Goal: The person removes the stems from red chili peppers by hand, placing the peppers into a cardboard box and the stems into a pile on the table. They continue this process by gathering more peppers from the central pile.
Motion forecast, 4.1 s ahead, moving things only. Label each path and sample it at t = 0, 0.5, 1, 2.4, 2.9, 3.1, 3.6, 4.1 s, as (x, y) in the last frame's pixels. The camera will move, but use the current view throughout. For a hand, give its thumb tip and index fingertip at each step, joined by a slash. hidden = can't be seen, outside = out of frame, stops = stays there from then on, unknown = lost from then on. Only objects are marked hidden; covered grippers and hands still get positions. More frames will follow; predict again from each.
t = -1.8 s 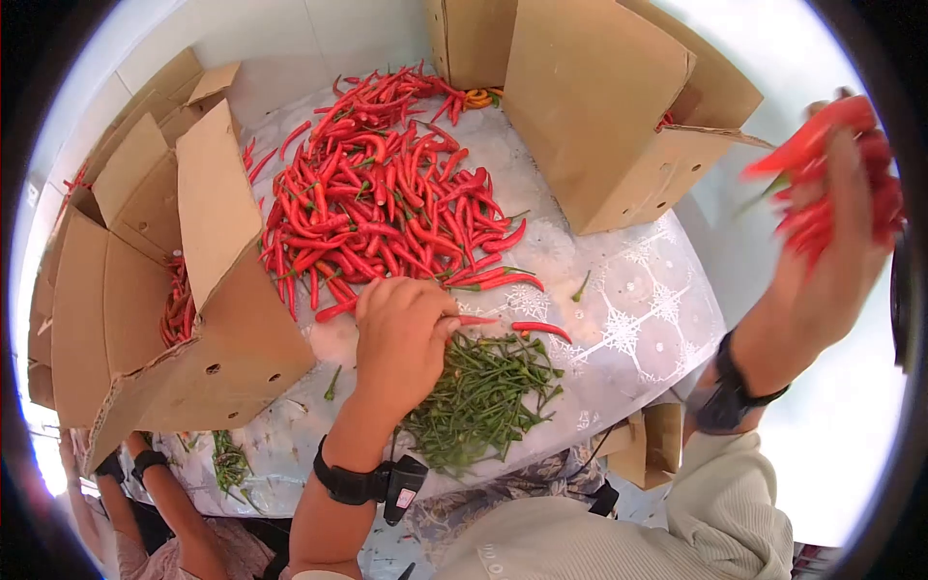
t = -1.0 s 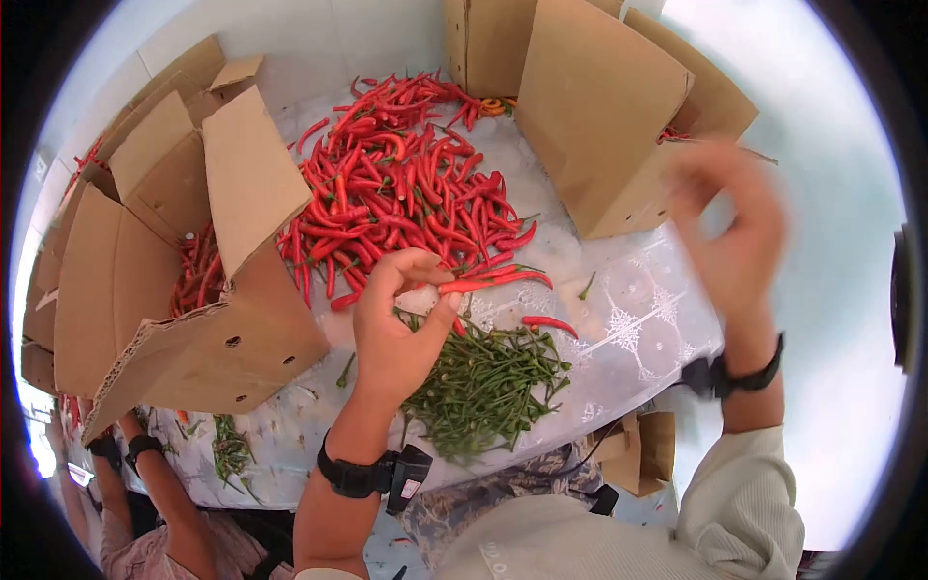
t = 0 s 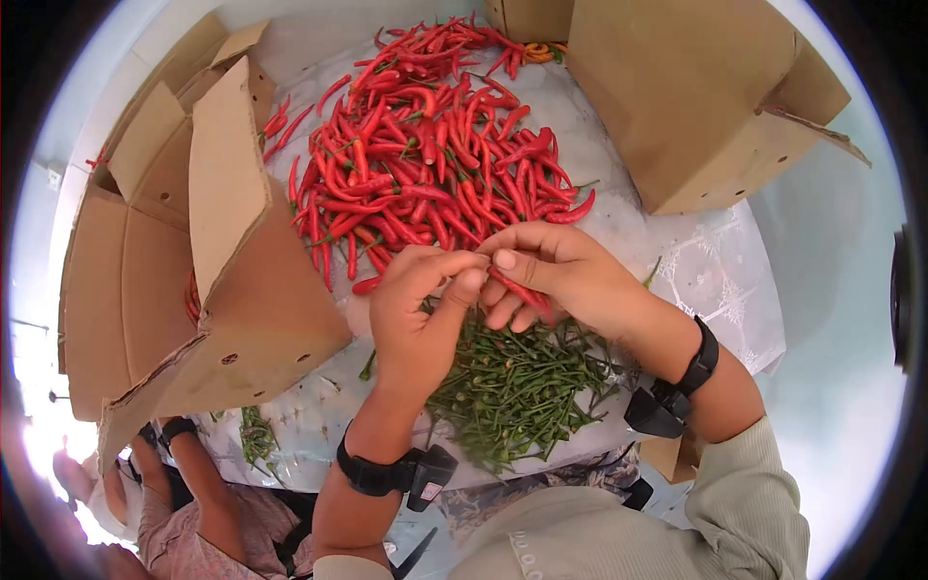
bunch of red chili peppers: hidden (561, 260) (542, 286) (565, 232) (565, 242) (549, 240) (543, 265) (584, 254)
red chili pepper: hidden hidden hidden (524, 264) (504, 259) (481, 228) (499, 246) hidden
left hand: (479, 274)/(471, 263) (463, 268)/(454, 262) (492, 291)/(477, 273) (458, 286)/(462, 296) (473, 283)/(468, 278) (496, 292)/(483, 278) (513, 303)/(497, 290) (479, 287)/(471, 282)
right hand: (504, 248)/(481, 265) (554, 277)/(560, 255) (512, 302)/(512, 281) (556, 249)/(566, 225) (536, 260)/(543, 243) (517, 247)/(506, 252) (509, 268)/(495, 257) (554, 237)/(539, 210)

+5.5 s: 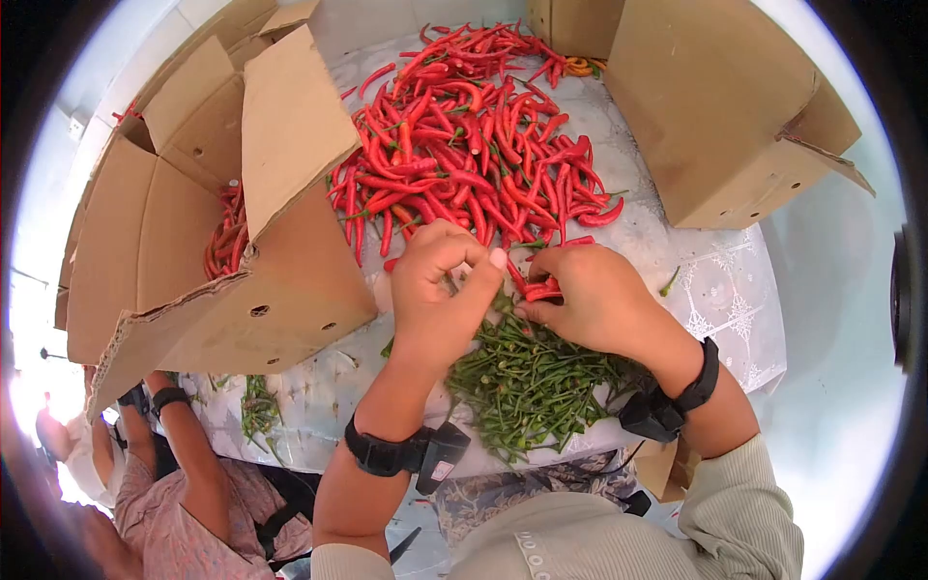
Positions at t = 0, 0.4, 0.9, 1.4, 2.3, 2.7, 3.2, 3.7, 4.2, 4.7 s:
bunch of red chili peppers: (544, 289) (583, 242) (615, 220) (571, 265) (581, 222) (634, 224) (619, 224) (641, 206) (570, 279) (598, 230)
red chili pepper: hidden (542, 231) (553, 231) (537, 267) hidden hidden hidden hidden hidden hidden
long red chili pepper: hidden hidden hidden hidden hidden (545, 237) (544, 242) (561, 279) (570, 292) hidden
left hand: (493, 257)/(484, 274) (498, 252)/(491, 240) (522, 264)/(505, 253) (514, 265)/(501, 263) (507, 269)/(501, 260) (509, 249)/(477, 205) (503, 251)/(500, 236) (509, 259)/(501, 254) (530, 289)/(518, 278) (501, 265)/(494, 261)
right hand: (529, 316)/(546, 287) (545, 264)/(561, 251) (573, 222)/(575, 211) (545, 279)/(552, 261) (553, 228)/(572, 211) (590, 226)/(595, 221) (574, 228)/(585, 218) (599, 204)/(597, 212) (533, 314)/(543, 296) (566, 246)/(570, 219)

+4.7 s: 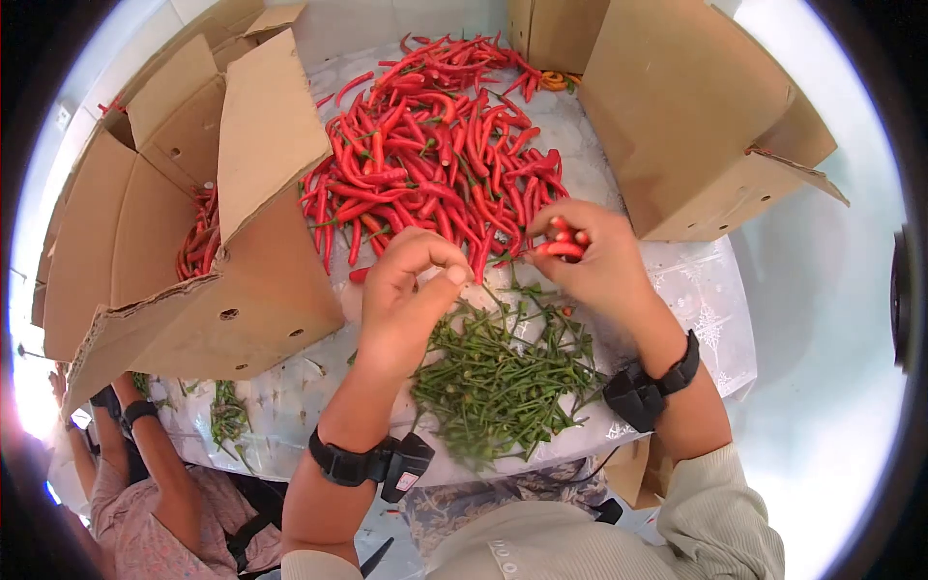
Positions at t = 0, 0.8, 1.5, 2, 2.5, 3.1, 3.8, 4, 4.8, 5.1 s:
bunch of red chili peppers: (564, 242) (559, 265) (546, 273) (563, 270) (515, 302) (592, 218) (590, 229) (591, 228) (568, 251) (546, 261)
curved red chili pepper: hidden (500, 335) (500, 335) (500, 335) (492, 354) hidden hidden hidden hidden hidden
red chili pepper: hidden hidden hidden hidden hidden (529, 277) (529, 277) (529, 277) (515, 267) (510, 257)
left hand: (466, 276)/(459, 272) (481, 271)/(465, 245) (499, 304)/(490, 289) (475, 288)/(476, 287) (435, 268)/(427, 255) (489, 274)/(471, 258) (487, 266)/(466, 253) (478, 260)/(461, 253) (499, 292)/(485, 282) (503, 293)/(488, 285)
right hand: (532, 257)/(536, 231) (510, 283)/(509, 264) (507, 305)/(513, 284) (531, 260)/(526, 257) (495, 325)/(529, 311) (563, 207)/(558, 204) (548, 259)/(555, 234) (567, 255)/(571, 230) (519, 280)/(525, 249) (510, 275)/(511, 250)

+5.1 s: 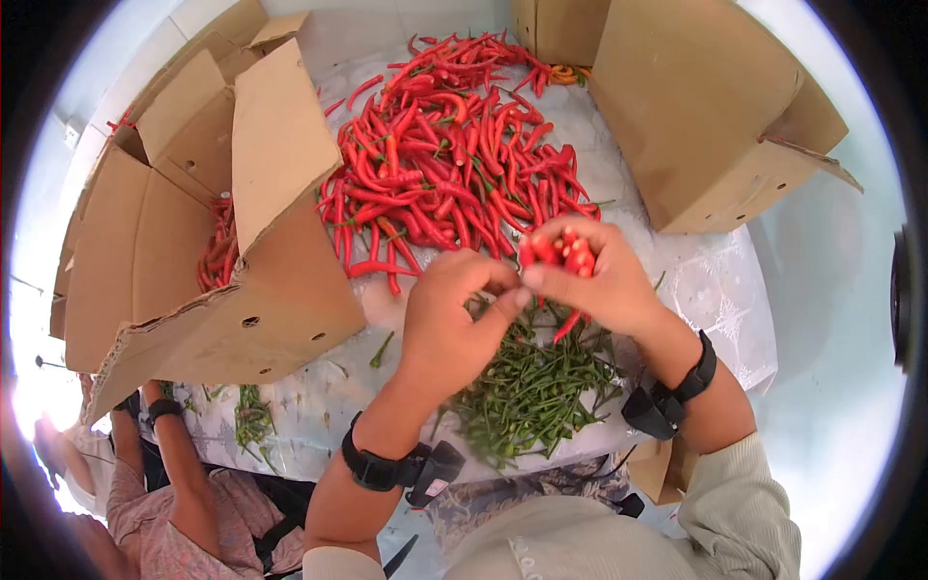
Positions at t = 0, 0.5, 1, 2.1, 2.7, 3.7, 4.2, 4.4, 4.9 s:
bunch of red chili peppers: (563, 258) (565, 222) (557, 263) (577, 234) (591, 232) (566, 291) (575, 283) (582, 281) (596, 224)
red chili pepper: hidden hidden hidden (511, 213) (516, 259) (527, 287) hidden hidden hidden
left hand: (522, 291)/(506, 283) (498, 268)/(486, 264) (500, 269)/(482, 244) (499, 264)/(487, 259) (482, 254)/(486, 243) (505, 283)/(501, 281) (515, 303)/(508, 299) (518, 307)/(514, 303) (503, 310)/(498, 295)
right hand: (528, 273)/(527, 248) (545, 244)/(566, 216) (533, 284)/(536, 249) (537, 252)/(543, 228) (553, 261)/(561, 230) (528, 298)/(533, 277) (531, 325)/(535, 298) (545, 320)/(545, 293) (562, 234)/(561, 208)

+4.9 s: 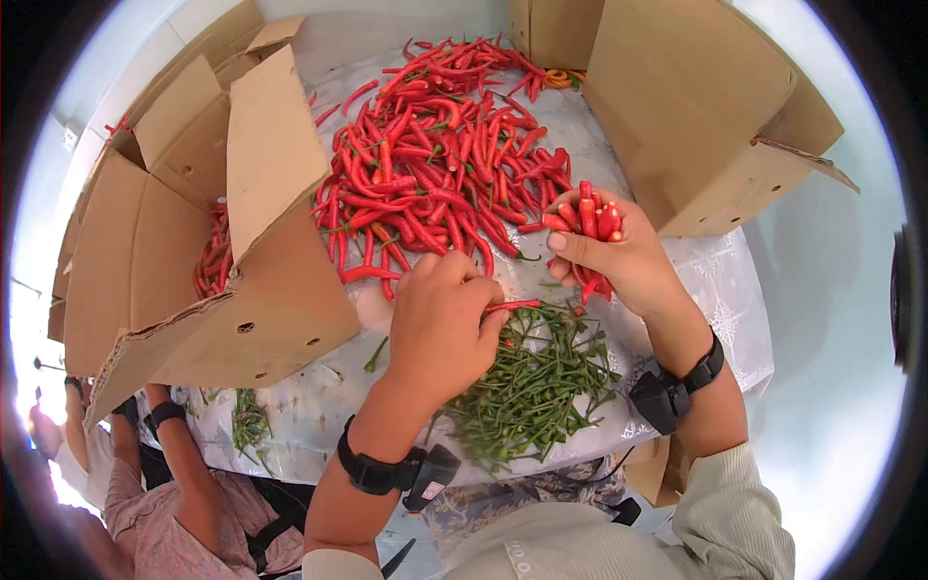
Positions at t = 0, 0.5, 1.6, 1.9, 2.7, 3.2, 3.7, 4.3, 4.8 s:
bunch of red chili peppers: (587, 229) (590, 227) (553, 278) (561, 293) (746, 283) hidden hidden hidden hidden
heap of red chili peppers: (439, 159) (439, 159) (439, 159) (439, 159) (439, 159) (439, 159) (439, 159) (444, 121) (439, 132)
slender red chili pepper: (513, 306) (492, 248) (520, 282) (525, 306) hidden hidden hidden hidden hidden
left hand: (495, 315)/(490, 300) (472, 260)/(469, 258) (500, 290)/(494, 270) (501, 308)/(496, 295) (478, 297)/(496, 278) (479, 279)/(478, 269) (490, 279)/(482, 279) (376, 260)/(352, 248) (419, 282)/(413, 265)
right hand: (552, 239)/(552, 213) (559, 218)/(564, 203) (510, 309)/(523, 280) (519, 333)/(527, 294) (705, 303)/(715, 246) unknown

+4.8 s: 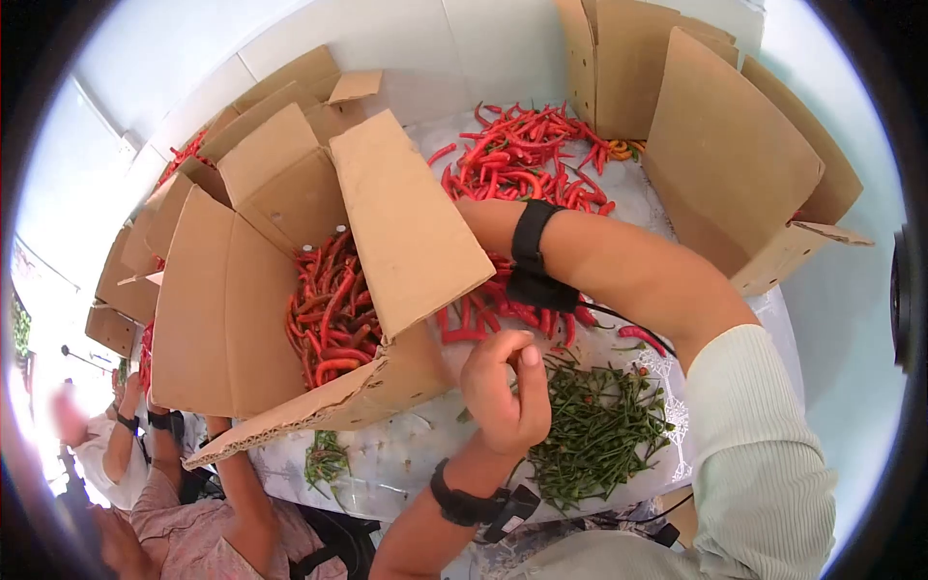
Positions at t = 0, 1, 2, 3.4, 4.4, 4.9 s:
small bunch of red chili peppers: hidden hidden (658, 328) (610, 323) (662, 313) (637, 335)
heap of red chili peppers: (519, 203) (558, 225) stops
curved red chili pepper: hidden hidden hidden hidden (613, 384) (623, 362)
left hand: (527, 350)/(522, 336) (463, 347)/(455, 324) (520, 326)/(495, 287) (561, 332)/(555, 323) (548, 325)/(539, 312) (547, 326)/(541, 315)
right hand: (439, 274)/(414, 254) (588, 343)/(569, 332) (660, 342)/(664, 322) (594, 319)/(615, 313) (624, 313)/(630, 314) (608, 335)/(616, 324)

